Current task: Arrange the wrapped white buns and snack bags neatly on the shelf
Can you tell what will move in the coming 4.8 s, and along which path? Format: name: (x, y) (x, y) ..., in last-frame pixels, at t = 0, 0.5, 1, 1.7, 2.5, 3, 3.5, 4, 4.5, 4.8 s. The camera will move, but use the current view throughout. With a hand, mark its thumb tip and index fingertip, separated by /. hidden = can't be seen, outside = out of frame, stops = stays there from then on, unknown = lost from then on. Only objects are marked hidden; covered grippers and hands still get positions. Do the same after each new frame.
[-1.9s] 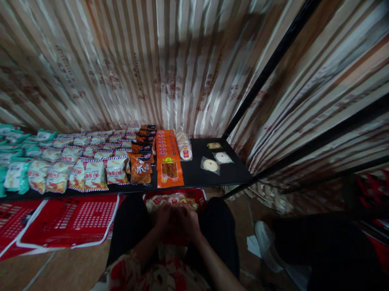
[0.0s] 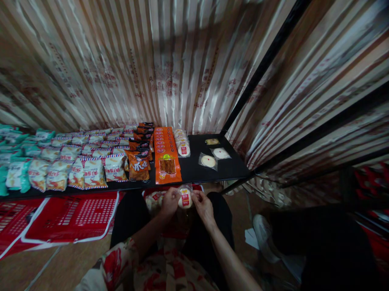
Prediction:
wrapped white bun with red label: (185, 198) (189, 188) (190, 182) (189, 168) (186, 162) (187, 159) (186, 156) stops
left hand: (180, 193)/(180, 194) (183, 183)/(184, 183) (182, 178)/(182, 174) (181, 171)/(182, 166) (181, 165)/(182, 160) (182, 161)/(183, 156) (182, 159)/(182, 153) (181, 158)/(181, 153) (185, 163)/(189, 157) (185, 164)/(188, 159)
right hand: (192, 193)/(192, 194) (195, 188)/(195, 185) (196, 180)/(197, 179) (193, 171)/(196, 167) (188, 168)/(190, 161) (187, 167)/(188, 159) (187, 164)/(187, 156) stops

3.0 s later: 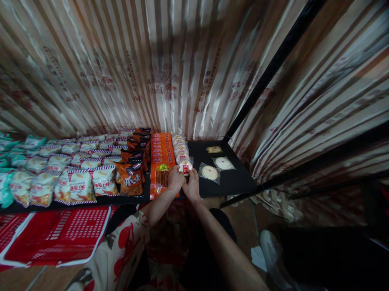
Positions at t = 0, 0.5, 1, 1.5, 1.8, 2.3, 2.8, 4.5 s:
left hand: (179, 173)/(180, 167) (179, 170)/(179, 163) (178, 169)/(179, 163) (182, 176)/(187, 169) (183, 176)/(186, 170) (183, 175)/(186, 170) (184, 176)/(187, 171) (174, 224)/(175, 219)
right hand: (185, 179)/(186, 170) (185, 176)/(185, 167) (184, 176)/(185, 166) (185, 176)/(185, 167) (186, 176)/(185, 167) (186, 176)/(185, 166) (185, 176)/(184, 168) (179, 221)/(178, 214)

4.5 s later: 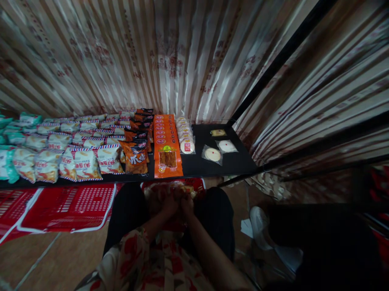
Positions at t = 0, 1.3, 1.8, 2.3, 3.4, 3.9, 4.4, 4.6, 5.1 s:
wrapped white bun with red label: hidden hidden (170, 198) (176, 200) (191, 195) (194, 186) (195, 174) (195, 171) (193, 164)
left hand: (177, 200)/(178, 196) (164, 200)/(165, 193) (166, 198)/(163, 193) (170, 201)/(171, 195) (182, 195)/(184, 191) (185, 187)/(188, 185) (185, 177)/(188, 171) (185, 175)/(188, 171) (186, 169)/(188, 163)
right hand: (181, 198)/(180, 192) (166, 201)/(166, 205) unknown

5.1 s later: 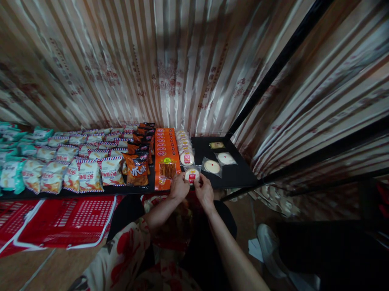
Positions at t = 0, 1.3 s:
wrapped white bun with red label: (192, 176) (188, 163)
left hand: (185, 181)/(187, 175) (184, 170)/(184, 162)
right hand: (196, 179)/(198, 174) (190, 171)/(194, 164)

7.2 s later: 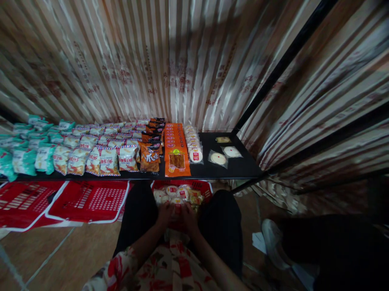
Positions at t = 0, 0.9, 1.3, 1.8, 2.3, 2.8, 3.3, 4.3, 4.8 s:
wrapped white bun with red label: (177, 207) (188, 199) (193, 195) (197, 186) (202, 172) (201, 165) (199, 162) (198, 159) (198, 159)
right hand: (183, 204)/(180, 206) (194, 198)/(192, 195) (199, 191)/(198, 188) (201, 187)/(201, 184) (206, 175)/(208, 172) (203, 169)/(206, 165) (202, 167)/(205, 162) (200, 164)/(205, 157) (202, 165)/(205, 158)

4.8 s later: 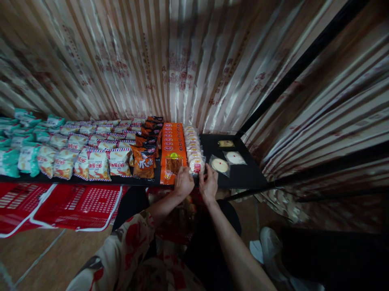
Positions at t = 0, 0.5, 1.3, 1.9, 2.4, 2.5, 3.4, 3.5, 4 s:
left hand: (188, 177)/(191, 169) (176, 182)/(178, 178) (164, 187)/(167, 178) (131, 187)/(136, 170) (104, 178)/(108, 166) (101, 179)/(106, 168) (36, 197)/(50, 177) (23, 192)/(36, 174) (30, 166)/(36, 153)
right hand: (201, 173)/(204, 165) (180, 181)/(176, 175) (170, 187)/(165, 175) (146, 180)/(147, 166) (108, 177)/(110, 165) (104, 179)/(105, 166) (45, 203)/(52, 189) (37, 198)/(44, 185) (44, 171)/(50, 162)

